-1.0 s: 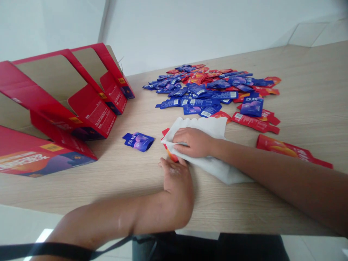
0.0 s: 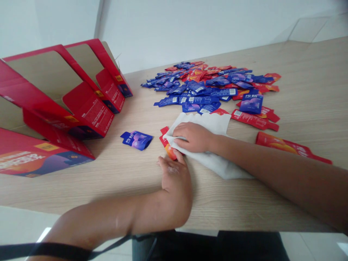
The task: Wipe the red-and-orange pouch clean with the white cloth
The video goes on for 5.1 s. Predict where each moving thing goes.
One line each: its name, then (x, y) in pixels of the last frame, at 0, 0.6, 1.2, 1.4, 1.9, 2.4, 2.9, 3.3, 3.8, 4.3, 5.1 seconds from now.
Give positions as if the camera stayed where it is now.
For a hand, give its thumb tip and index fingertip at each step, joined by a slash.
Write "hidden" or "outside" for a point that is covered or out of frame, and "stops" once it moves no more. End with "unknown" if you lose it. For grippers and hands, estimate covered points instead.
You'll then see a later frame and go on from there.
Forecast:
right hand: (175, 141)/(175, 142) (175, 143)/(177, 145) (175, 148)/(176, 150) (176, 144)/(176, 144) (175, 147)/(177, 148) (175, 146)/(177, 147) (176, 142)/(177, 144) (175, 146)/(176, 147) (176, 141)/(177, 144) (176, 145)/(177, 147) (175, 141)/(176, 144)

